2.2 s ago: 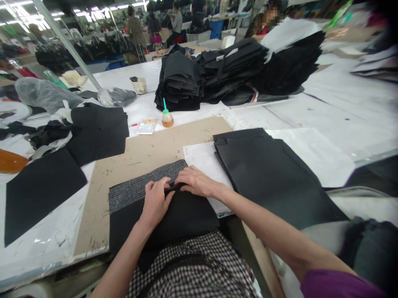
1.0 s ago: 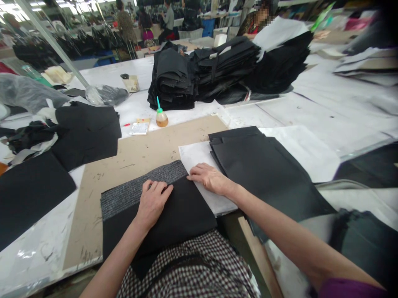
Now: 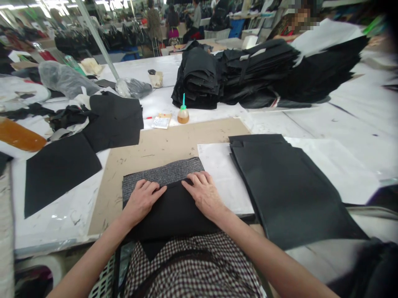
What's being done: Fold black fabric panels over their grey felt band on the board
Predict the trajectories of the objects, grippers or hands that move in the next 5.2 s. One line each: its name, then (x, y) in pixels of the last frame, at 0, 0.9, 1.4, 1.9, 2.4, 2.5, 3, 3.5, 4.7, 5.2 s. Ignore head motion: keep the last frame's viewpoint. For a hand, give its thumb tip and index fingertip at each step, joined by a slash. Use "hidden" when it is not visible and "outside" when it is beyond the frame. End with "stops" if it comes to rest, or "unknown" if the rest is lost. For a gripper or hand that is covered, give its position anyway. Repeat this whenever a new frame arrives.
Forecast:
black fabric panel: (171, 211) (174, 210) (179, 208) (181, 208) (176, 209) (174, 209) (179, 207) (176, 207) (287, 186) (287, 186)
left hand: (156, 193)/(167, 188) (137, 200)/(147, 195) (126, 203)/(133, 197) (120, 210)/(131, 199) (135, 205)/(143, 195) (131, 203)/(138, 192) (151, 214)/(146, 197) (136, 212)/(136, 204) (185, 185)/(185, 185) (185, 186)/(181, 168)
right hand: (191, 188)/(182, 182) (169, 194)/(159, 188) (151, 202)/(141, 194) (151, 202)/(139, 195) (151, 203)/(144, 197) (153, 203)/(144, 196) (161, 201)/(152, 194) (198, 185)/(192, 182) (277, 170)/(269, 159) (202, 183)/(197, 171)

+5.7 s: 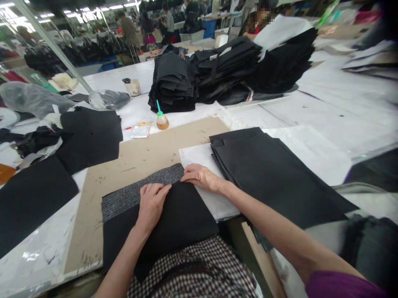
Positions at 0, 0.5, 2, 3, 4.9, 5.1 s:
black fabric panel: (163, 219) (162, 220) (155, 225) (154, 225) (256, 187) (277, 182)
left hand: (166, 191)/(171, 186) (165, 194)/(173, 189) (115, 219)/(125, 211) (100, 231)/(111, 220) (151, 201)/(153, 195) (165, 193)/(165, 190)
right hand: (185, 180)/(182, 183) (191, 183)/(186, 183) (157, 209)/(140, 202) (130, 220)/(116, 215) (279, 158)/(278, 166) (299, 165)/(300, 169)

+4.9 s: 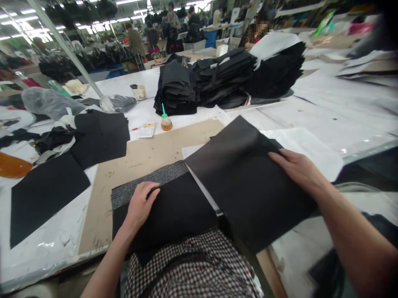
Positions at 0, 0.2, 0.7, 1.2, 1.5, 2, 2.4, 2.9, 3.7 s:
black fabric panel: (252, 180) (272, 178) (264, 171) stops
black fabric panel: (165, 211) (166, 211) (169, 211) (168, 206) (167, 205) (166, 206) (165, 211) (163, 210) (157, 215)
left hand: (157, 190)/(159, 186) (169, 185)/(169, 182) (172, 188)/(171, 189) (173, 179)/(175, 177) (173, 180)/(177, 177) (173, 183)/(179, 178) (170, 183)/(175, 178) (153, 191)/(161, 186) (135, 197)/(142, 193)
right hand: (270, 153)/(271, 161) (291, 161)/(292, 165) (186, 183)/(179, 175) (187, 172)/(183, 172) (188, 172)/(184, 174) (191, 174)/(187, 175) (182, 184)/(175, 181) (182, 186)/(168, 180) (171, 191)/(149, 187)

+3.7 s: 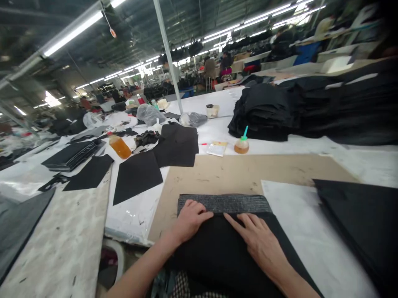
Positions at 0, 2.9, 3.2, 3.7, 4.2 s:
black fabric panel: (230, 252) (225, 244) (227, 249) (229, 247) (238, 249)
left hand: (207, 216)/(214, 215) (179, 216)/(189, 208) (177, 216)/(185, 214) (178, 221)/(186, 216) (164, 224)/(179, 219)
right hand: (251, 233)/(225, 214) (198, 227)/(194, 219) (198, 225)/(189, 213) (196, 226)/(188, 214) (199, 228)/(193, 218)

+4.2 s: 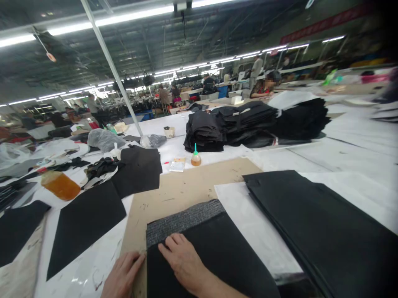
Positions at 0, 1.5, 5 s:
black fabric panel: (205, 261) (226, 275) (326, 232)
left hand: (127, 273)/(146, 256) (160, 252)/(156, 234) (213, 230)/(206, 218)
right hand: (168, 257)/(160, 248) (249, 228)/(244, 230) (221, 221)/(214, 209)

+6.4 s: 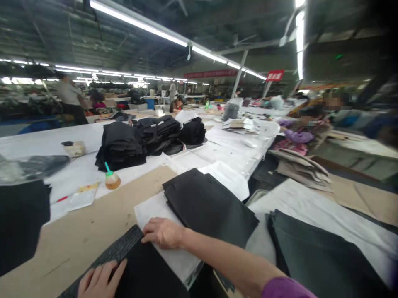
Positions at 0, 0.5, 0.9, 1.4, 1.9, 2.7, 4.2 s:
black fabric panel: (140, 277) (129, 297) outside outside outside outside outside
left hand: (106, 280)/(126, 261) (105, 284)/(129, 262) outside/(94, 290) outside/(88, 297) outside outside outside
right hand: (151, 239)/(146, 241) (129, 276)/(126, 269) (132, 271)/(115, 266) (109, 296)/(93, 292) (103, 297)/outside outside outside

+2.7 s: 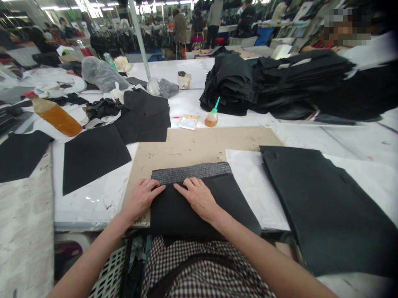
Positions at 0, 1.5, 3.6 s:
black fabric panel: (200, 209) (202, 209) (308, 206)
right hand: (185, 192)/(175, 184) (173, 196)/(167, 189) (369, 196)/(377, 190)

